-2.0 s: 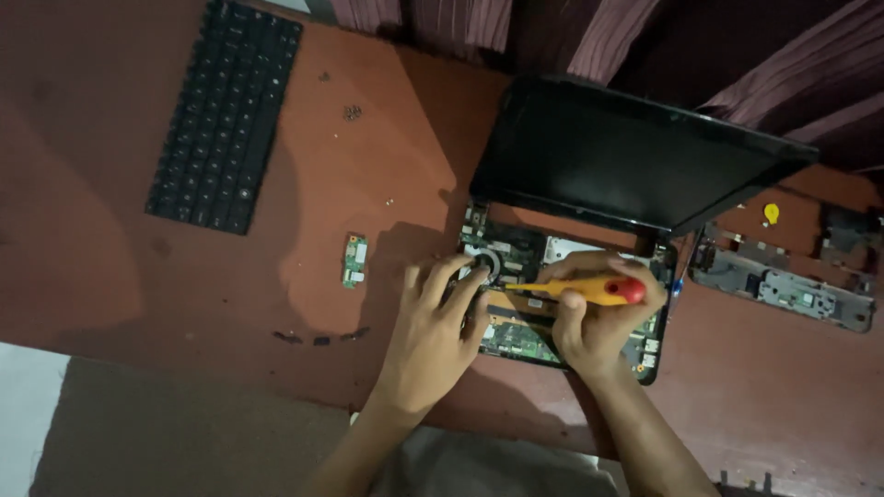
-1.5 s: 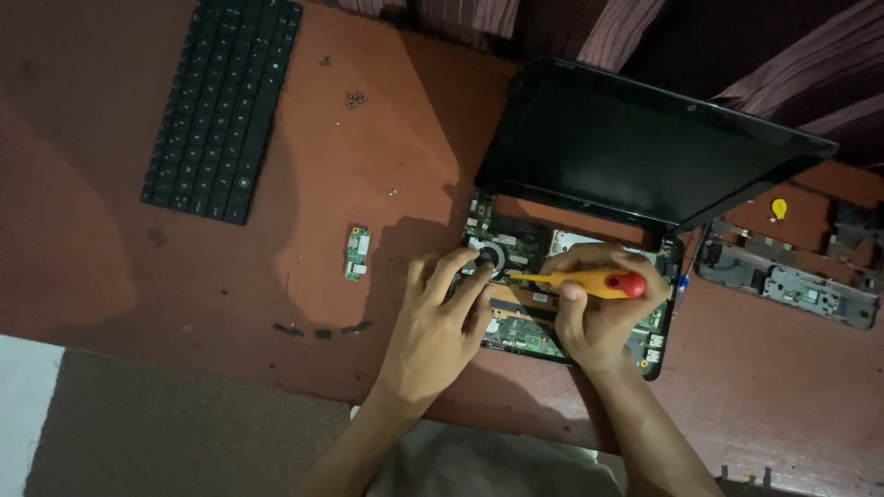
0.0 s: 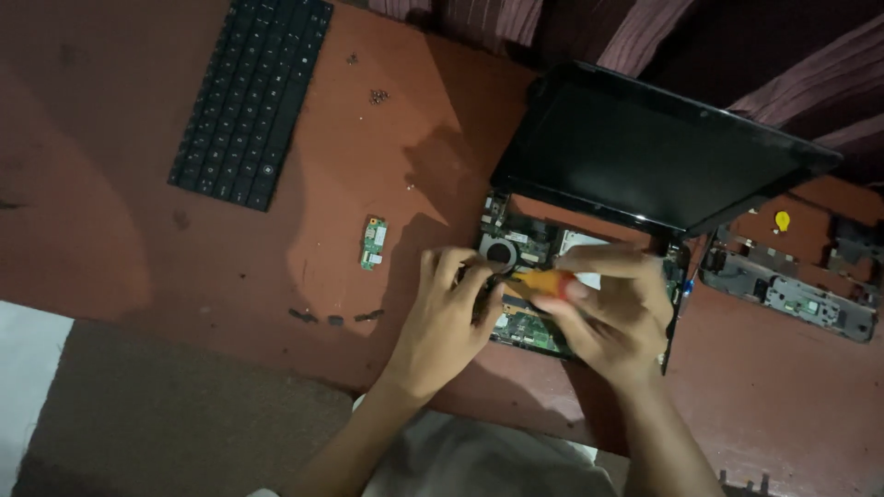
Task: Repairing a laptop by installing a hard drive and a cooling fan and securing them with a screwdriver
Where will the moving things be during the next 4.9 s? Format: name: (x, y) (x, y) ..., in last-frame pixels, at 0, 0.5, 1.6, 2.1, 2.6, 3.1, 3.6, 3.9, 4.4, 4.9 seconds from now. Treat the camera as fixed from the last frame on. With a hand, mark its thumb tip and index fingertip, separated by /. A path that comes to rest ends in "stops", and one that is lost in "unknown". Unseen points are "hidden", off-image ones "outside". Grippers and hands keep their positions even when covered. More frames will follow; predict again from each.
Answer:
yellow screwdriver with red cap: (536, 282) (559, 273) (559, 274) (558, 271) (547, 279) (543, 285) (533, 274) (538, 268) (534, 272) (544, 265)
left hand: (505, 288)/(495, 284) (495, 281)/(500, 274) (491, 284)/(498, 278) (489, 286)/(502, 276) (429, 261)/(437, 231) (411, 261)/(424, 229) (343, 272)/(363, 214) (364, 268)/(358, 213) (352, 275)/(372, 208) (352, 279)/(370, 215)
right hand: (543, 293)/(561, 282) (587, 277)/(585, 261) (565, 296)/(577, 270) (548, 284)/(572, 259) (530, 301)/(557, 272) (534, 302)/(552, 275) (539, 294)/(559, 255) (538, 288)/(557, 252) (536, 290)/(543, 268) (533, 284)/(567, 262)

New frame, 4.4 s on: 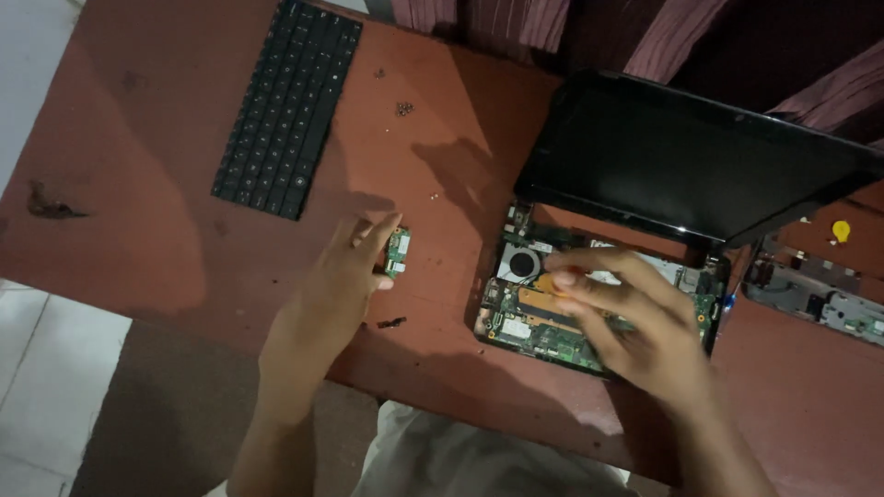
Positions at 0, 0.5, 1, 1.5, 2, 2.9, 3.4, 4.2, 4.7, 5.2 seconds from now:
yellow screwdriver with red cap: (552, 284) (565, 278) (557, 278) (562, 284) (566, 291) (557, 300) (806, 375) (741, 360) stops
small green circuit board: (396, 251) (396, 251) (396, 251) (396, 251) (396, 251) (396, 251) (387, 262) (477, 304) (475, 307) (482, 312)
left hand: (375, 283)/(396, 219) (375, 287)/(394, 226) (434, 289)/(462, 232) (540, 309)/(535, 268) (544, 299)/(557, 280) (481, 270)/(498, 248) (382, 297)/(390, 219) (463, 330)/(483, 274) (460, 331)/(483, 272) (471, 322)/(492, 275)
right hand: (557, 302)/(563, 281) (554, 296)/(589, 275) (561, 299)/(578, 266) (548, 295)/(585, 277) (561, 305)/(567, 282) (552, 302)/(549, 276) (794, 370)/(833, 349) (667, 325)/(673, 293) (525, 318)/(502, 305) (508, 322)/(508, 303)

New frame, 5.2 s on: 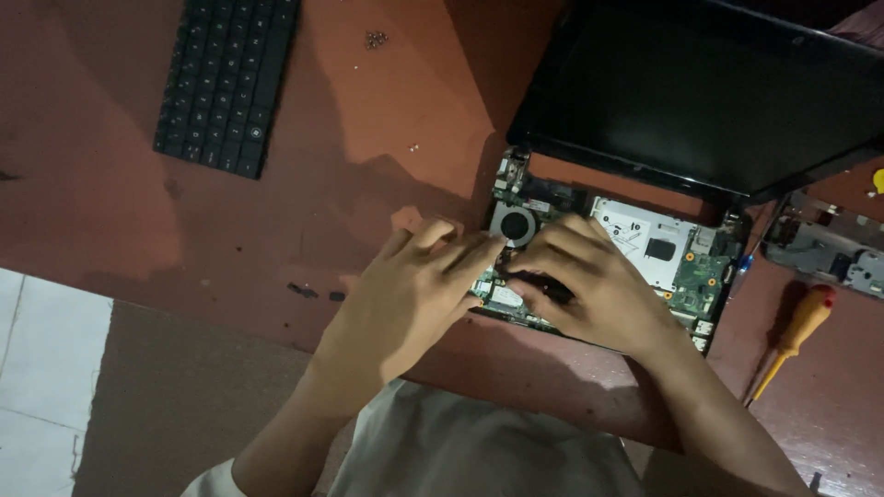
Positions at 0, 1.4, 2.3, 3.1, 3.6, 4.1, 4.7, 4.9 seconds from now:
left hand: (472, 293)/(496, 241) (470, 281)/(488, 254) (465, 292)/(482, 279) (465, 291)/(485, 281) (460, 288)/(480, 282) stops
right hand: (515, 291)/(516, 270) (531, 306)/(494, 290) (528, 303)/(505, 290) (528, 306)/(504, 289) (529, 304)/(506, 290) (529, 302)/(505, 290) (527, 310)/(504, 294) (526, 308)/(501, 296)

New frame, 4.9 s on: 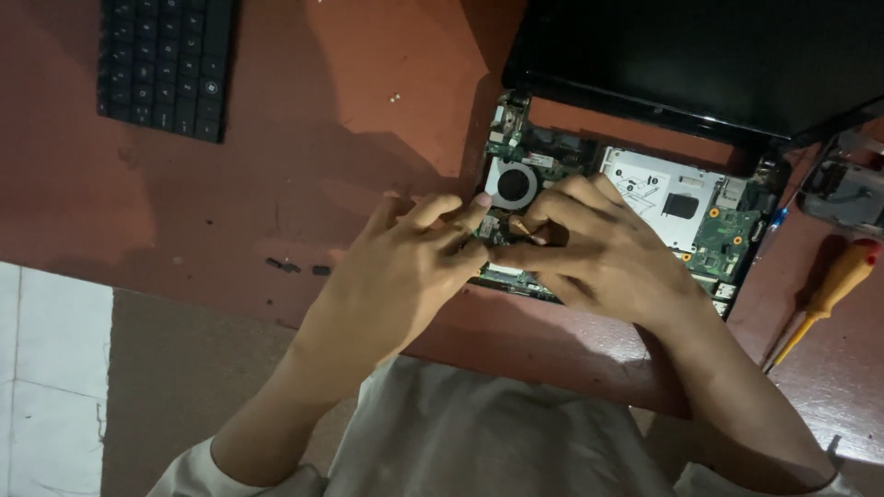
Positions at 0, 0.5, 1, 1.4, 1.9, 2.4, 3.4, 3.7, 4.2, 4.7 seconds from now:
left hand: (465, 276)/(469, 254) (465, 276)/(465, 262) (464, 281)/(461, 268) (458, 266)/(480, 226) (467, 253)/(474, 229) (463, 265)/(478, 208) (473, 252)/(482, 206) (470, 251)/(480, 208) (465, 243)/(474, 222) (458, 257)/(477, 226)
right hand: (526, 272)/(498, 261) (530, 273)/(499, 264) (530, 264)/(503, 262) (530, 260)/(494, 263) (523, 272)/(480, 256) (521, 245)/(498, 216) (524, 243)/(509, 219) (527, 233)/(515, 218) (529, 240)/(515, 224) (528, 239)/(508, 219)

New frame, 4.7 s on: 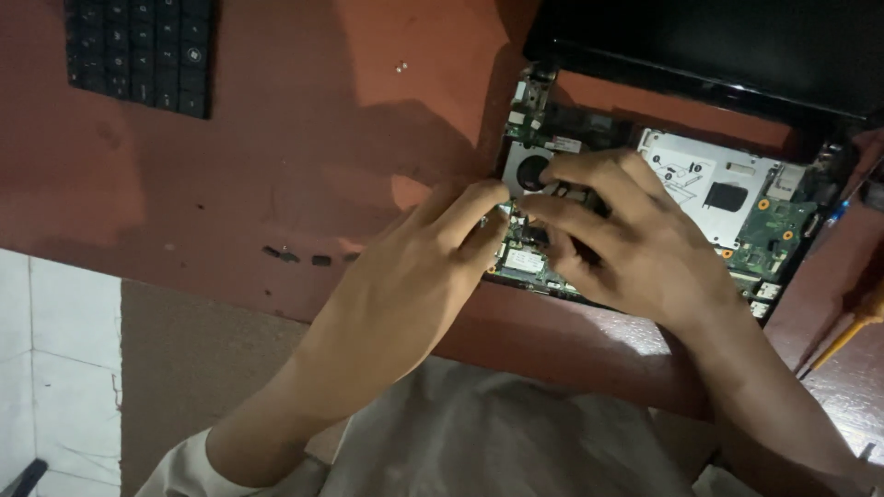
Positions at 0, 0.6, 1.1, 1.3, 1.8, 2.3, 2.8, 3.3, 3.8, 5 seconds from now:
small green circuit board: (497, 239) (493, 239) (493, 240) (489, 239) (495, 229) (499, 234) (494, 225) (502, 222) (509, 218) (500, 217)
left hand: (473, 248)/(495, 214) (469, 261)/(489, 203) (473, 263)/(489, 211) (471, 260)/(489, 203) (478, 253)/(491, 200) (475, 259)/(502, 201) (511, 234)/(510, 228) (514, 236)/(511, 219) (511, 237)/(507, 212) (508, 241)/(513, 223)
right hand: (550, 227)/(529, 204) (538, 260)/(511, 231) (536, 260)/(509, 231) (539, 261)/(506, 230) (540, 257)/(510, 226) (569, 235)/(548, 227) (557, 248)/(538, 230) (545, 228)/(528, 191) (542, 216)/(539, 191) (600, 180)/(592, 192)

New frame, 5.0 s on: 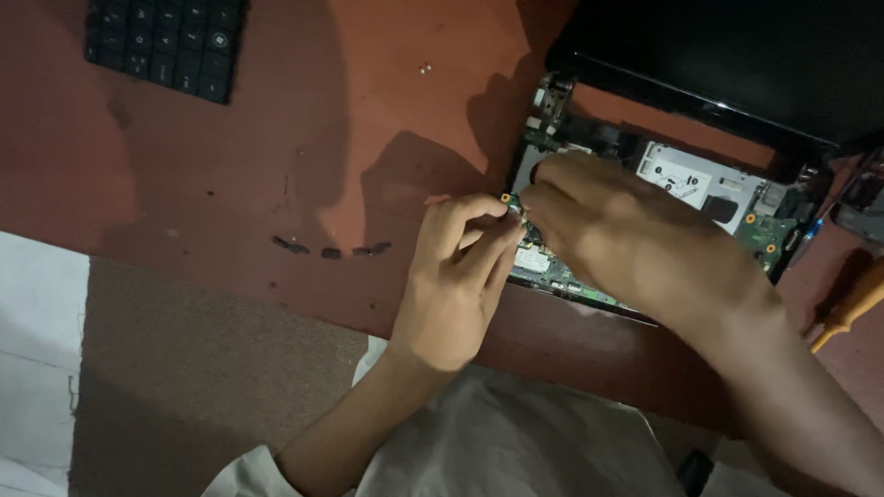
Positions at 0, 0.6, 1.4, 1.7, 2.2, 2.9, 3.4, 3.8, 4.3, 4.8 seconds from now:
small green circuit board: (511, 218) (501, 223) (519, 223) hidden hidden hidden hidden hidden hidden (501, 236)
left hand: (517, 241)/(525, 224) (517, 246)/(525, 220) (519, 253)/(535, 219) (568, 247)/(555, 184) (529, 227)/(561, 181) (535, 230)/(574, 189) (528, 227)/(542, 195) (506, 231)/(534, 186) (506, 221)/(526, 195) (495, 255)/(507, 229)
right hand: (604, 187)/(595, 198) (567, 222)/(522, 204) (628, 231)/(595, 203) (600, 239)/(583, 182) (591, 235)/(581, 212) (572, 236)/(592, 203) unknown

